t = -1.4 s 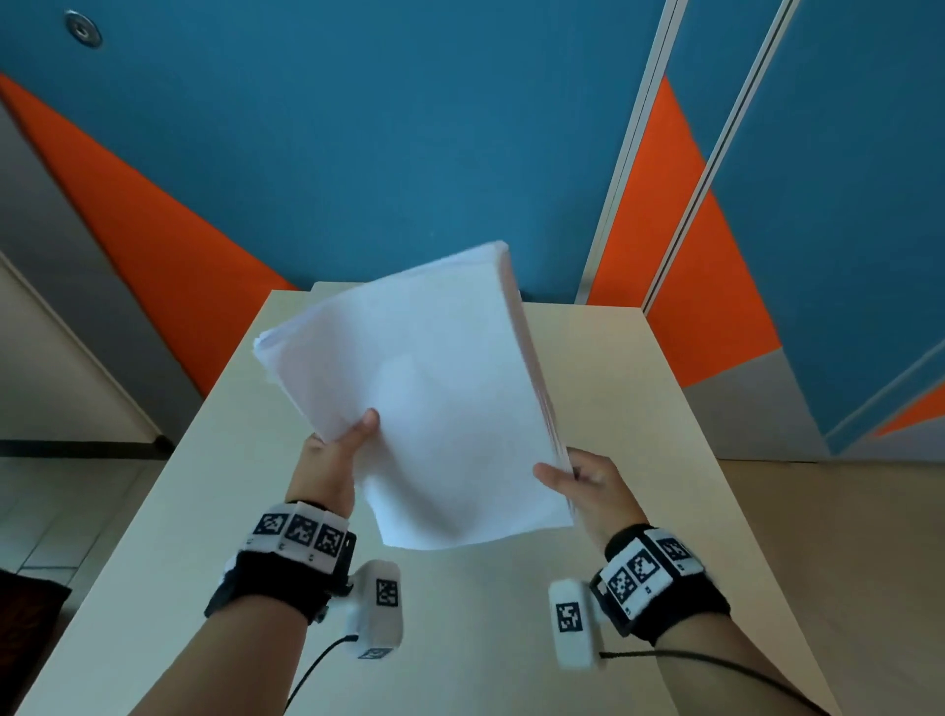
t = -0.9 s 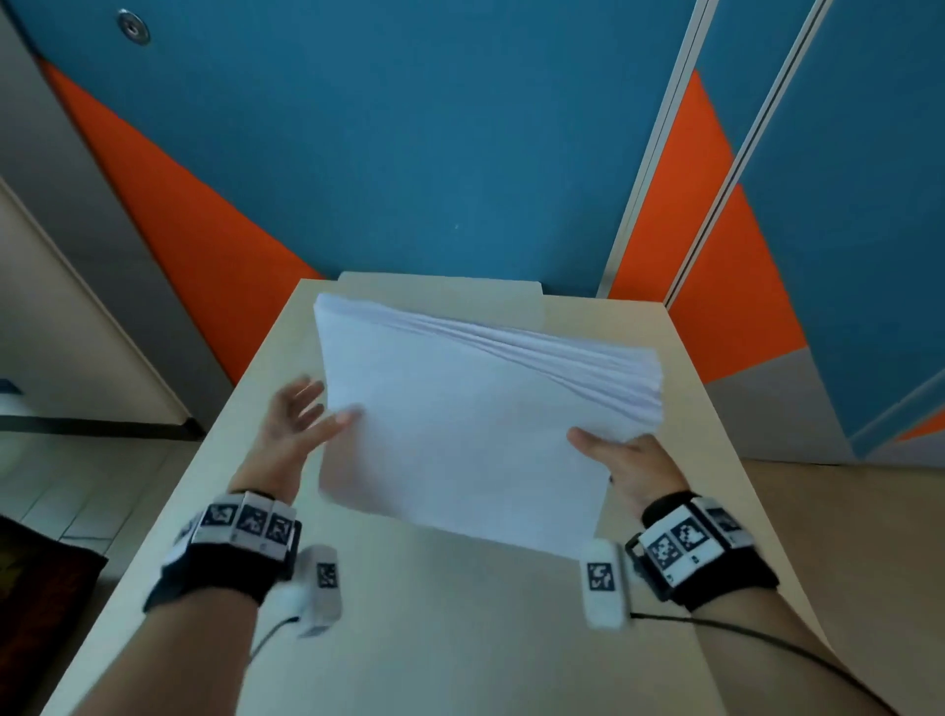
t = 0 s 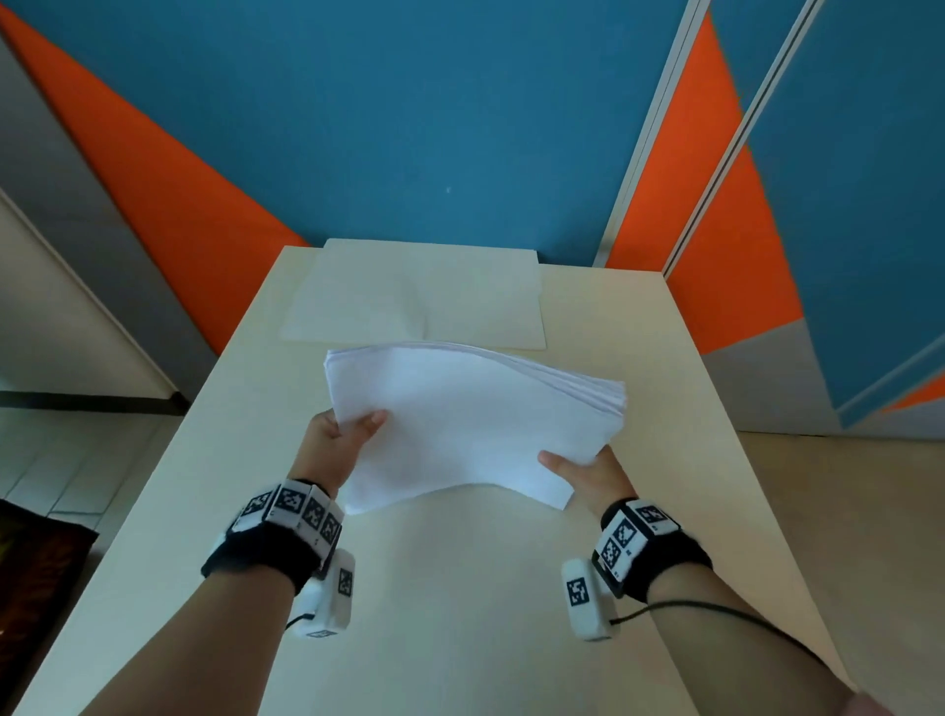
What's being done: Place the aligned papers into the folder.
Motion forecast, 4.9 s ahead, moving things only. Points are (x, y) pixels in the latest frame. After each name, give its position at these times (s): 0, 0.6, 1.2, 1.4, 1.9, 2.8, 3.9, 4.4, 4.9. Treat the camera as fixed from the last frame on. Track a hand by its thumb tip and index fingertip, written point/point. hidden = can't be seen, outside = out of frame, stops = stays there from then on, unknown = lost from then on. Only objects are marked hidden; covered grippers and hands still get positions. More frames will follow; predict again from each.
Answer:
stack of white papers: (467, 421) (470, 356) (484, 371) (485, 400) (496, 386) (494, 304) (514, 367) (550, 478) (544, 475)
cream paper folder: (421, 295) (421, 295) (421, 295) (421, 295) (421, 295) (385, 273) (406, 337) (435, 478) (430, 492)
left hand: (382, 411)/(383, 426) (403, 427)/(396, 414) (420, 362)/(423, 370) (438, 413)/(432, 407) (463, 394)/(452, 382) (303, 327)/(289, 316) (292, 391)/(279, 375) (270, 547)/(247, 520) (259, 558)/(233, 539)
right hand: (538, 449)/(549, 440) (547, 370)/(557, 382) (547, 372)/(551, 372) (530, 425)/(540, 417) (550, 394)/(547, 390) (527, 333)/(529, 340) (549, 395)/(554, 406) (610, 523)/(602, 520) (601, 515)/(600, 508)

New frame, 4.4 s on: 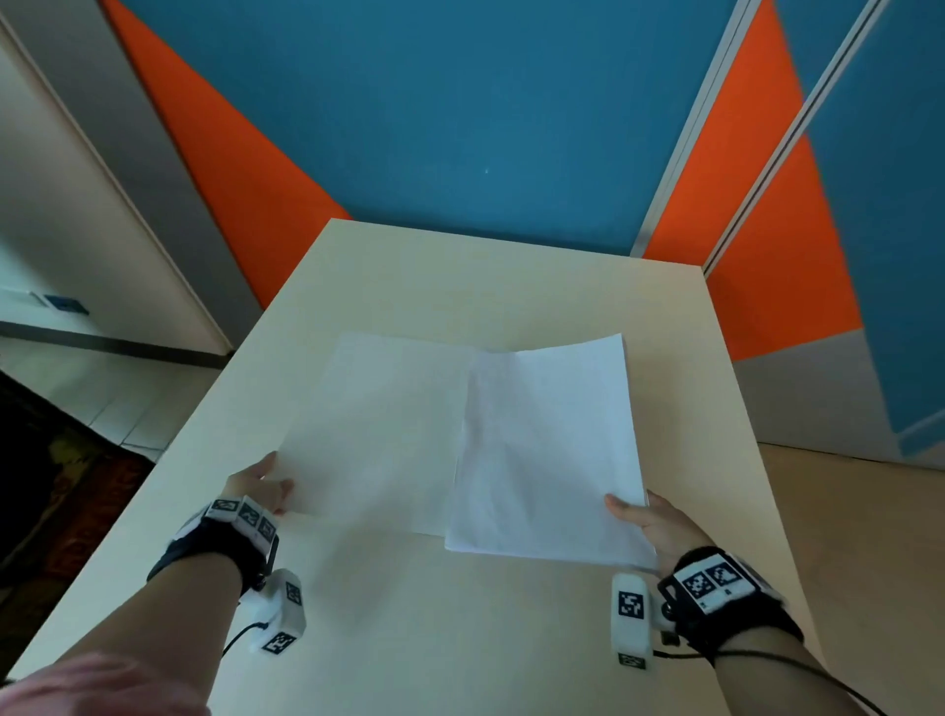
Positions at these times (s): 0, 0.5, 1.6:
cream paper folder: (436, 435) (429, 446) (437, 416)
left hand: (288, 481)/(271, 457) (276, 489)/(258, 471) (427, 412)/(443, 391)
right hand: (598, 498)/(593, 497) (591, 489)/(594, 486) (610, 479)/(614, 452)

